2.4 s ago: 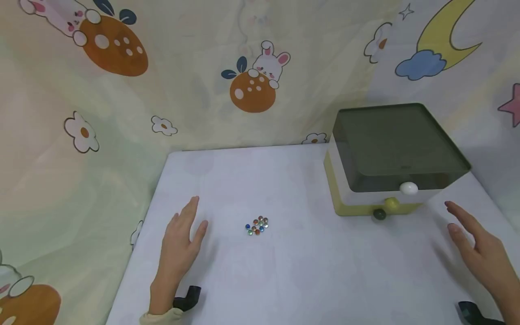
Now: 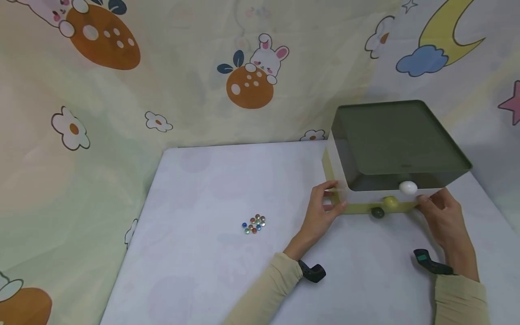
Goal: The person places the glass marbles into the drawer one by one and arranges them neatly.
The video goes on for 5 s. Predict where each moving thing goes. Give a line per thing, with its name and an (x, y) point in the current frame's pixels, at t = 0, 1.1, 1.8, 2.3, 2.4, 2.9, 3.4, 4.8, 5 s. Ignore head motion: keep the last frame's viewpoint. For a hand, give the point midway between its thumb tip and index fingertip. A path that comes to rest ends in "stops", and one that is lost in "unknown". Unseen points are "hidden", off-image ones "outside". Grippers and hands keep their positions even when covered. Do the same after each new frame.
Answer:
green and white drawer cabinet: (390, 157) (369, 149) (362, 146) stops
yellow-green drawer with dark knob: (376, 207) (357, 197) (351, 192) stops
left hand: (346, 192) (326, 182) (320, 178) (317, 181) (316, 184) (320, 194) (346, 204) (356, 198) (357, 201)
right hand: (425, 185) (400, 174) (392, 170) (390, 169) (390, 170) (390, 172) (389, 174) (387, 176) (387, 178)

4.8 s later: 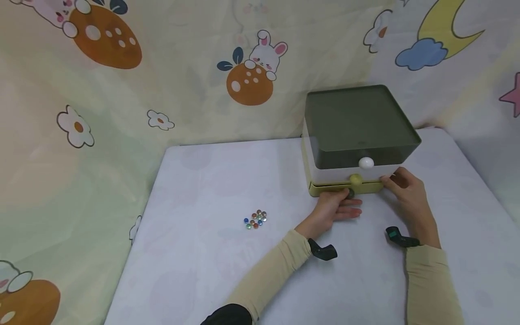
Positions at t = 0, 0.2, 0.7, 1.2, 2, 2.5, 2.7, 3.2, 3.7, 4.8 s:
yellow-green drawer with dark knob: (347, 188) (347, 189) (350, 193) (354, 199) (357, 207) (359, 210) stops
left hand: (355, 193) (357, 196) (360, 205) (365, 216) (369, 231) (373, 239) (374, 242) (375, 251) (374, 251) (354, 267)
right hand: (386, 171) (387, 172) (388, 172) (387, 170) (387, 169) (387, 169) (387, 169) (387, 169) (387, 170) (391, 187)

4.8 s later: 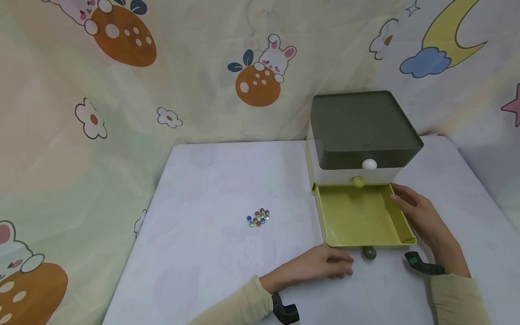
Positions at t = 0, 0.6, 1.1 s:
left hand: (356, 267) (299, 224) (252, 201)

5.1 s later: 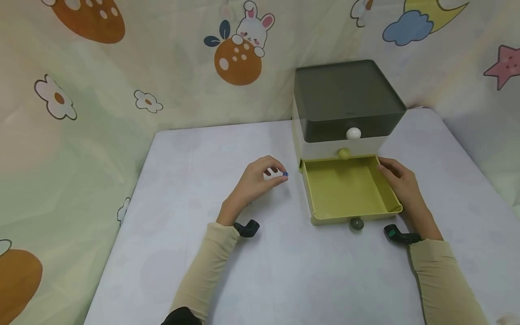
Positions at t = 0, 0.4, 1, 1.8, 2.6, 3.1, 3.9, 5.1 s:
dark blue glass marble: (285, 174) (303, 172) (328, 175) (346, 181) (344, 190) (340, 193) (348, 212) (348, 212)
left hand: (288, 177) (305, 175) (330, 177) (348, 183) (347, 192) (342, 195) (339, 190) (271, 183)

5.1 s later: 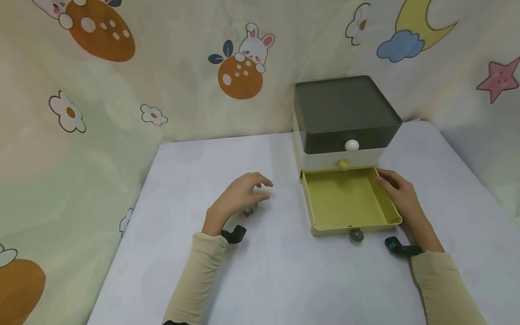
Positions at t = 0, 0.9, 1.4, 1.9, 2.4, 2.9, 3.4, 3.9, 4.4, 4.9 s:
amber glass marble: (250, 201) (250, 201) (251, 205) (252, 199) (260, 193) (270, 190) (288, 188) (313, 187) (337, 195) (350, 200)
left hand: (272, 193) (253, 206) (251, 208) (254, 201) (262, 196) (273, 192) (290, 190) (315, 190) (340, 197) (353, 202)

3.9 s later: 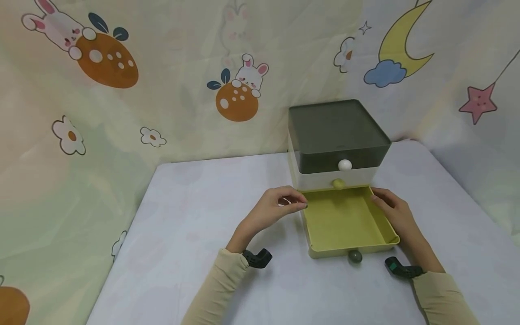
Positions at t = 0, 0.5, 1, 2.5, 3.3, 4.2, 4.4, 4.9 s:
amber glass marble: (306, 204) (329, 211) (342, 216) (336, 231) hidden hidden hidden hidden
left hand: (308, 206) (333, 213) (346, 218) (339, 232) (341, 229) (301, 224) (273, 219) (236, 217)

